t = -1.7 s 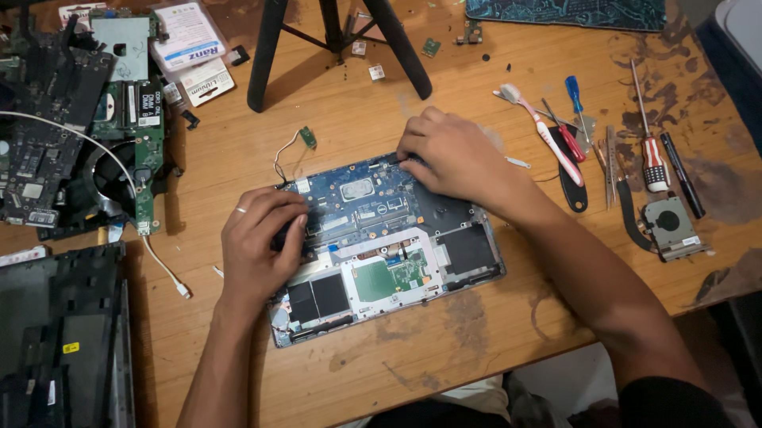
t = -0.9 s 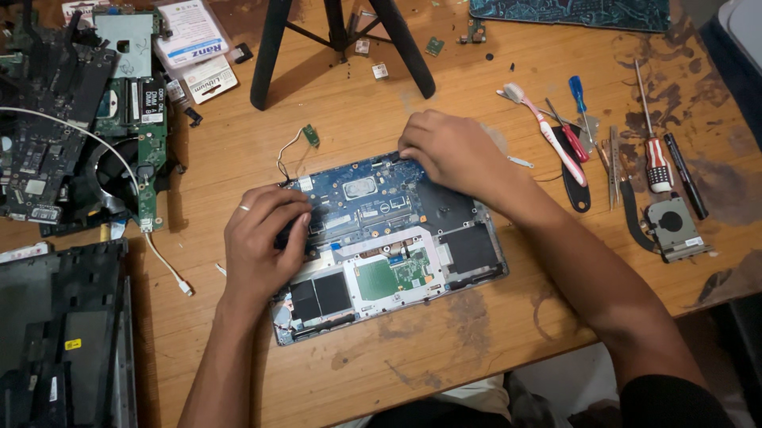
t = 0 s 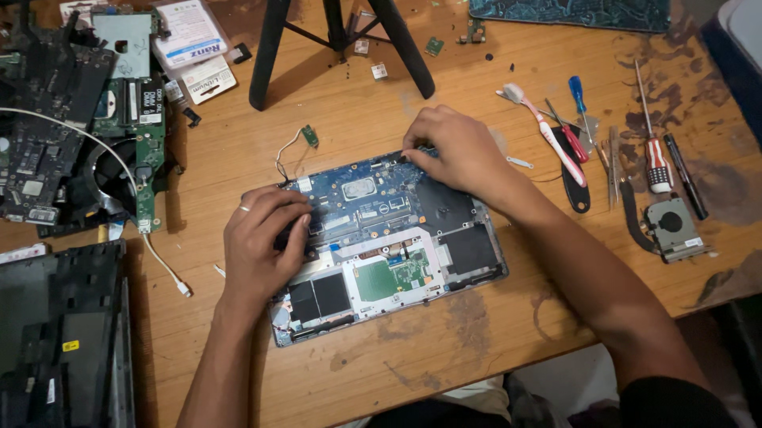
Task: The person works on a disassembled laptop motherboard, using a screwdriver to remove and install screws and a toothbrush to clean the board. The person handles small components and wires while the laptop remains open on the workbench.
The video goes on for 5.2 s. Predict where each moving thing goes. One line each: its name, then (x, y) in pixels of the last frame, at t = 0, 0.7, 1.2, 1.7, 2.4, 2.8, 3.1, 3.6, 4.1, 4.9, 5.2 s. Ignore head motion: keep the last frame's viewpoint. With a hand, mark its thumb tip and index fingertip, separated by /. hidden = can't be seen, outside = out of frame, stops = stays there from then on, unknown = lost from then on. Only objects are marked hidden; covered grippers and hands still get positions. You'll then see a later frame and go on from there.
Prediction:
left hand: (304, 216)/(306, 210) (305, 218)/(306, 212) (306, 219)/(306, 212) (306, 219)/(307, 213) (304, 218)/(304, 211) (355, 188)/(353, 182) (369, 174)/(367, 168) (367, 174)/(366, 167) (367, 173)/(366, 167) (369, 170)/(372, 163) (364, 174)/(372, 162)
right hand: (408, 155)/(412, 148) (393, 164)/(409, 154) (379, 161)/(379, 155) (375, 167)/(375, 161) (382, 162)/(375, 158) (382, 163)/(380, 158) (384, 164)/(381, 160) (383, 164)/(380, 161) (383, 164)/(380, 160) (389, 162)/(385, 158) (391, 168)/(384, 162)

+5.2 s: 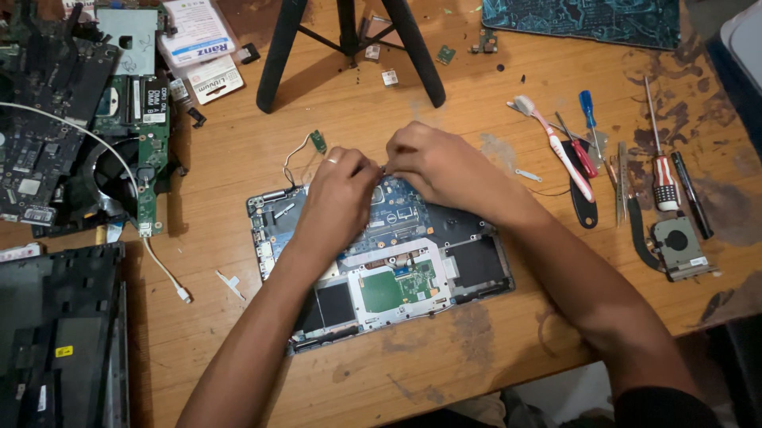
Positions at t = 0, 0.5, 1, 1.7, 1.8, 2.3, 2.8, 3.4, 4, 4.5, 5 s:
right hand: (400, 178)/(392, 172) (399, 159)/(393, 152) (393, 174)/(388, 164) (395, 170)/(392, 164) (392, 170)/(390, 164) (391, 173)/(390, 161) (401, 181)/(394, 171) (397, 177)/(396, 168) (399, 178)/(391, 169) stops

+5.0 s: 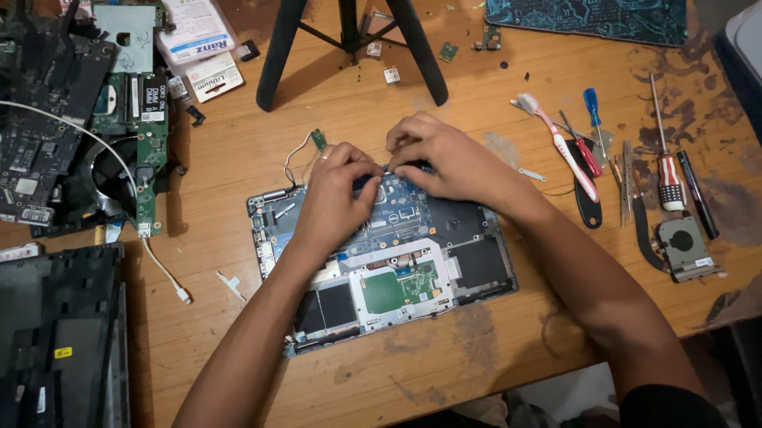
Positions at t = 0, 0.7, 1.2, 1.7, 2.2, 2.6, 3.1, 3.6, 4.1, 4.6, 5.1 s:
right hand: (404, 177)/(394, 170) (391, 181)/(393, 170) (389, 179)/(390, 170) (396, 173)/(396, 170) (395, 171)/(395, 169) (393, 175)/(386, 164) (392, 175)/(393, 168) (400, 173)/(398, 167) (398, 176)/(395, 171) (396, 178)/(394, 172) (409, 146)/(407, 145)

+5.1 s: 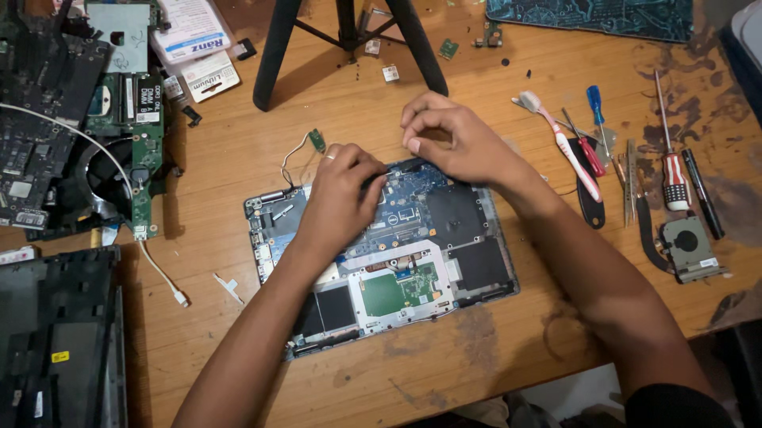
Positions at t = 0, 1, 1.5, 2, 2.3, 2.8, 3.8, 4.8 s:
small silver metal bracket: (533, 173) (533, 173) (533, 173) (533, 171) (532, 171) (530, 154) (402, 173) (406, 172)
right hand: (411, 144)/(409, 143) (484, 94)/(479, 90) (571, 144)/(570, 130) (535, 174)/(536, 162) (535, 178)/(538, 168) (536, 156)/(536, 148) (409, 176)/(405, 165) (419, 177)/(414, 169)

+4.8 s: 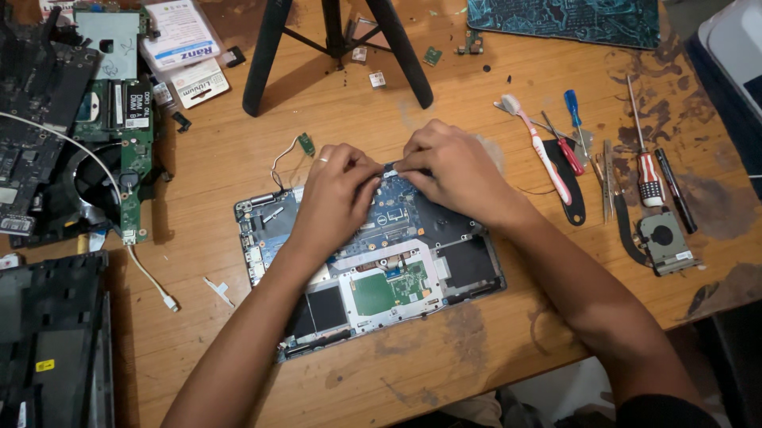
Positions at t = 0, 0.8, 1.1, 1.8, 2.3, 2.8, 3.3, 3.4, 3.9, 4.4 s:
left hand: (377, 183)/(379, 171) (381, 186)/(383, 172) (381, 183)/(380, 167) (380, 183)/(379, 167) (431, 222)/(429, 214) (435, 232)/(439, 233) (418, 213)/(421, 220) (419, 212)/(421, 220) (415, 216)/(424, 222) (399, 208)/(399, 221)
right hand: (406, 178)/(402, 170) (428, 152)/(424, 139) (505, 152)/(505, 146) (520, 187)/(519, 179) (463, 208)/(471, 200) (447, 234)/(452, 224) (527, 147)/(535, 146) (561, 124)/(569, 124) (569, 133)/(573, 132) (550, 121)/(560, 118)

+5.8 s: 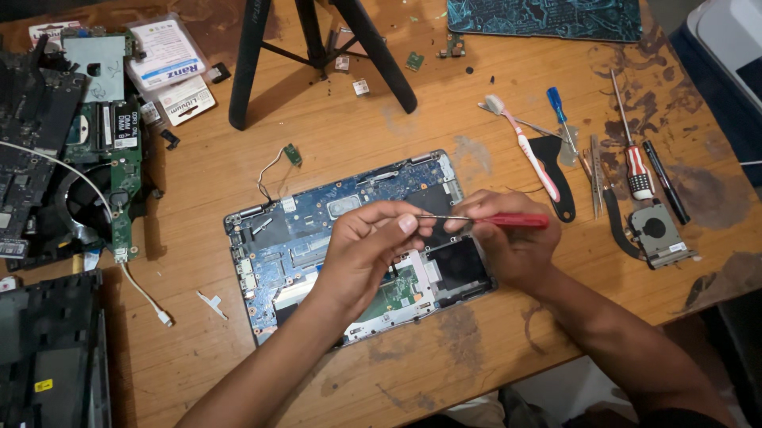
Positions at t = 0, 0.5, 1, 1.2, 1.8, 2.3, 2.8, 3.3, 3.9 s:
small red-handled screwdriver: (498, 220) (505, 222) (499, 211) (495, 206) (494, 196) (492, 208) (397, 268) (455, 218) (470, 203)
tiny screw: (420, 216) (425, 225) (428, 226) (427, 225) (427, 225) (366, 245) hidden hidden hidden
left hand: (407, 222)/(420, 216) (414, 227)/(424, 224) (417, 230)/(425, 228) (416, 229)/(425, 228) (390, 198)/(416, 221) (355, 179)/(393, 193) (363, 187)/(411, 198) (408, 213)/(426, 214) (416, 225)/(427, 229)
right hand: (479, 228)/(476, 214) (478, 233)/(474, 217) (482, 224)/(474, 212) (483, 219)/(474, 209) (488, 205)/(472, 201) (477, 220)/(468, 219) (400, 261)/(390, 255) (435, 216)/(433, 210) (434, 228)/(433, 213)

